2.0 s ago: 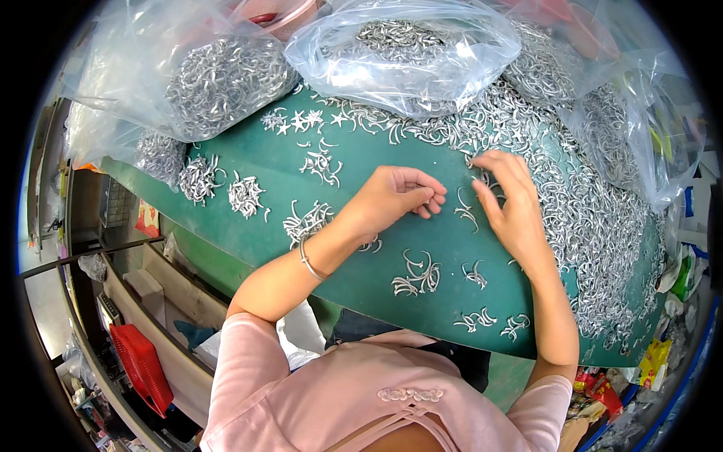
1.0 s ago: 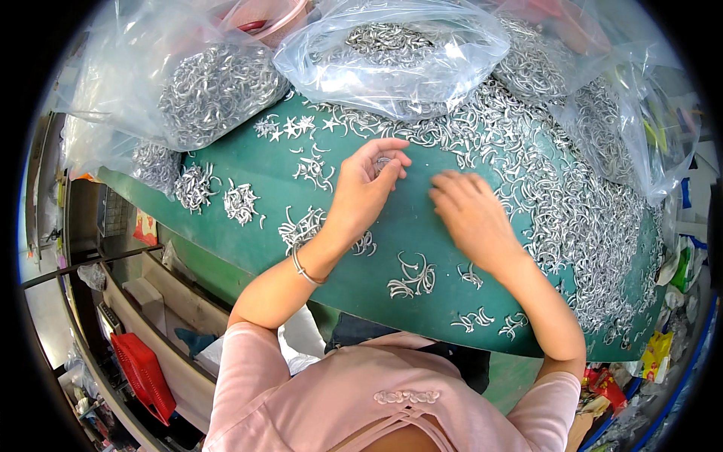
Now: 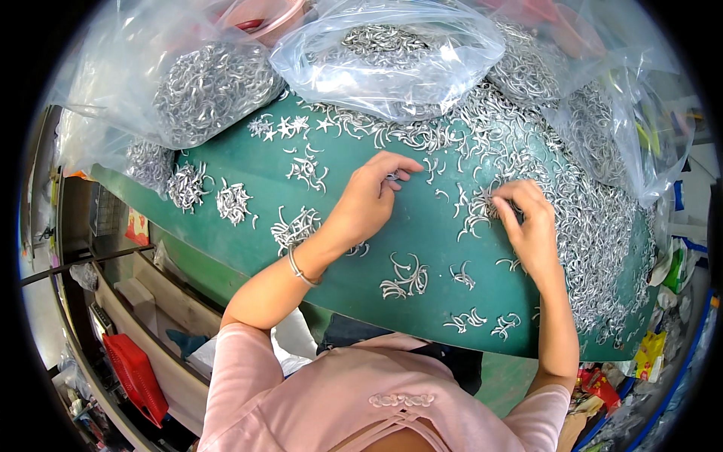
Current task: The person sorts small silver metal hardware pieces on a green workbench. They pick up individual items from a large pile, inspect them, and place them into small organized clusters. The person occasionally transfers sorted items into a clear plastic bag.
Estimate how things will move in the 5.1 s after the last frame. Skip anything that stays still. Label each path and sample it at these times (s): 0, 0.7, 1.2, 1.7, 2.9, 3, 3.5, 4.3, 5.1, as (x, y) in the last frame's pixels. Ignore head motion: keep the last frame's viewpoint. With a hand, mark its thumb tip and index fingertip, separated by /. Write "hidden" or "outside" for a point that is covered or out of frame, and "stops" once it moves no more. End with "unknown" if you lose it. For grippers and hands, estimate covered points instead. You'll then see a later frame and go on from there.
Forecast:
handful of curved silver metal pieces: (392, 176) (389, 173) hidden hidden hidden (315, 173) (270, 190) (290, 235) (282, 240)
small bunch of silver metal hooks: hidden hidden hidden hidden hidden (440, 202) (431, 212) (432, 214) (460, 232)
left hand: (386, 185)/(416, 169) (404, 174)/(418, 170) (407, 172)/(420, 169) (404, 167)/(417, 164) (296, 146)/(308, 127) (311, 158)/(325, 140) (256, 179)/(266, 159) (282, 218)/(292, 194) (275, 225)/(283, 202)
right hand: (491, 205)/(494, 196) (475, 154)/(477, 145) (471, 150)/(476, 142) (473, 144)/(475, 139) (422, 203)/(405, 180) (432, 209)/(419, 185) (430, 217)/(420, 187) (431, 215)/(416, 190) (461, 241)/(446, 220)

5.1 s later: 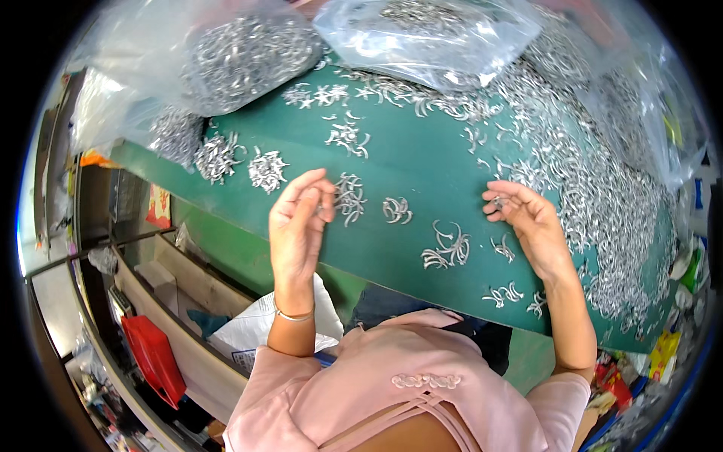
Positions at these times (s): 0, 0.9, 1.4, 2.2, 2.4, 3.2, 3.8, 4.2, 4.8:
handful of curved silver metal pieces: (320, 208) (404, 163) (446, 142) (457, 161) stops
small bunch of silver metal hooks: (499, 203) (509, 247) stops
left hand: (313, 192)/(320, 169) (405, 182)/(417, 163) (469, 144)/(474, 136) (479, 167)/(487, 161) stops
right hand: (500, 213)/(485, 192) (508, 267)/(509, 236) (517, 194)/(526, 170) (522, 168)/(529, 162) (527, 199)/(535, 193) (552, 148)/(553, 139) (581, 161)/(579, 148) (570, 165)/(570, 154) (578, 170)/(579, 163)

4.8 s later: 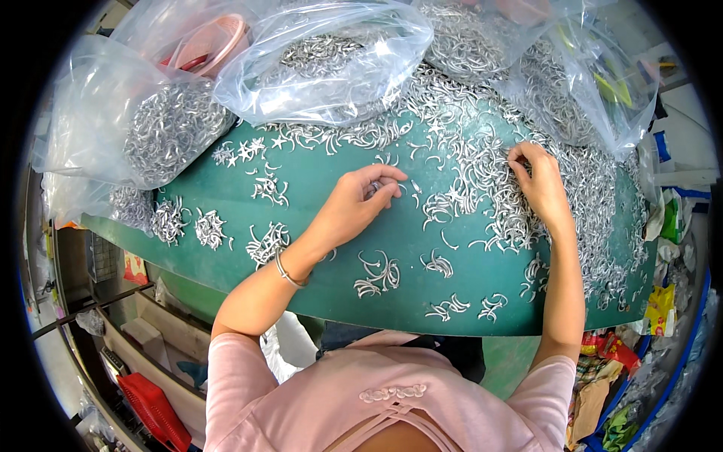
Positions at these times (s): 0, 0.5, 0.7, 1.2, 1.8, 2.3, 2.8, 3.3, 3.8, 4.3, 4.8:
handful of curved silver metal pieces: (374, 187) (374, 187) (375, 189) (376, 188) (374, 187) (372, 186) (372, 184) (385, 200) hidden hidden hidden
leaf-shaped silver metal piece: hidden hidden hidden hidden hidden hidden hidden hidden (426, 205) (452, 229) (452, 229)
right hand: (513, 164)/(513, 157) (492, 157)/(489, 151) (482, 160)/(481, 157) (484, 205)/(487, 197) (461, 243)/(463, 229) (441, 220)/(436, 189) (444, 213)/(447, 196) (436, 219)/(437, 209) (430, 207)/(436, 199) (445, 181)/(445, 154) (450, 187)/(449, 167)

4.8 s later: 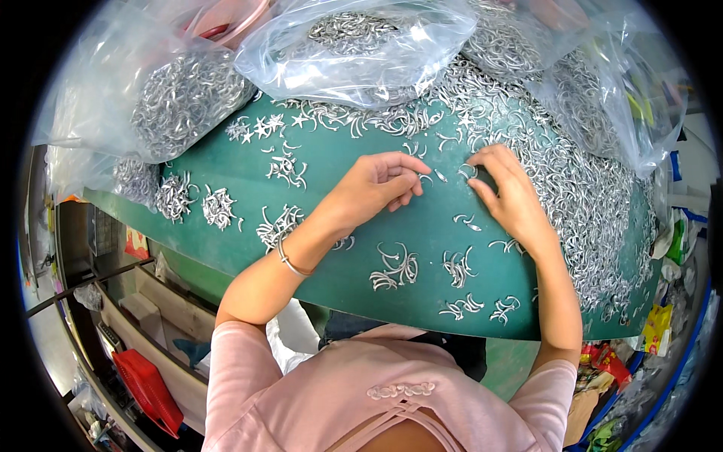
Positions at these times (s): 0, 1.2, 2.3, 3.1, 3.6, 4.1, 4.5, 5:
handful of curved silver metal pieces: hidden (409, 194) (427, 211) (421, 217) stops
leaf-shaped silver metal piece: (441, 175) (441, 175) (441, 175) (441, 175) (462, 211) stops
left hand: (418, 178)/(428, 174) (411, 191)/(429, 176) (413, 220)/(413, 210) (408, 191)/(418, 174) (400, 208)/(420, 199) (396, 172)/(403, 153) (398, 180)/(410, 156) (403, 179)/(411, 161)
right hand: (474, 183)/(475, 163) (433, 211)/(432, 202) (480, 238)/(481, 214) (448, 184)/(448, 168) (473, 211)/(473, 203) (435, 166)/(437, 149) (434, 174)/(431, 159) (438, 188)/(439, 175)

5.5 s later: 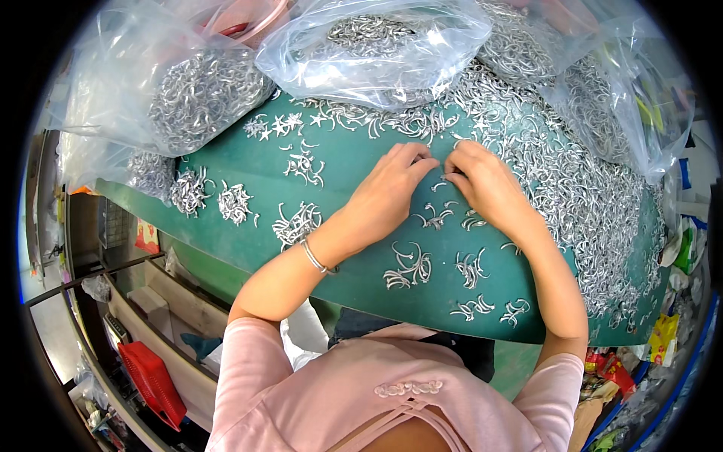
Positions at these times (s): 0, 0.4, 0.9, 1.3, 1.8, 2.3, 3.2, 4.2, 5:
handful of curved silver metal pieces: (434, 218) (434, 218) (434, 218) (434, 218) (434, 218) (434, 218) (439, 217) (420, 210) (424, 209)
left hand: (413, 183)/(436, 163) (431, 192)/(451, 175) (425, 191)/(434, 179) stops
right hand: (450, 178)/(454, 169) (475, 188)/(478, 181) (459, 191)/(461, 185) (466, 202)/(469, 194) (470, 203)/(462, 191) (485, 216)/(465, 208) (482, 202)/(475, 197) (477, 187)/(476, 181) (452, 205)/(443, 188)

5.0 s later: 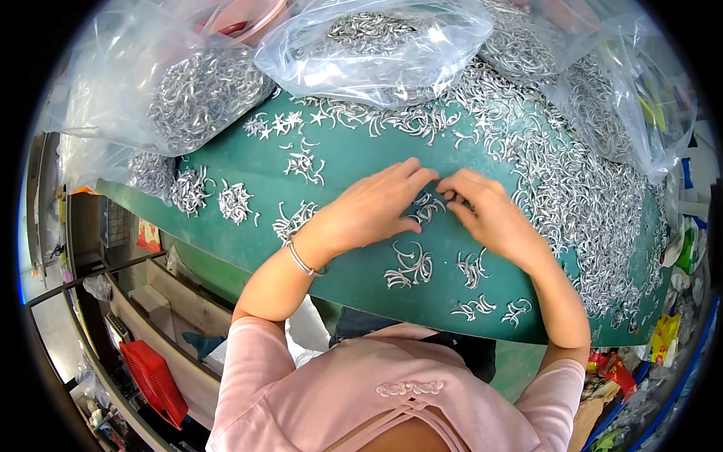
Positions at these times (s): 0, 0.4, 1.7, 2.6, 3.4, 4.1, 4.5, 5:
left hand: (415, 226)/(436, 182) (424, 226)/(441, 200) (417, 212)/(427, 188) unknown
right hand: (454, 203)/(445, 187) (487, 154)/(480, 127) (471, 157)/(472, 148) (513, 153)/(514, 145) (498, 190)/(504, 182) (494, 203)/(495, 195) (500, 172)/(505, 161) (503, 191)/(508, 183)

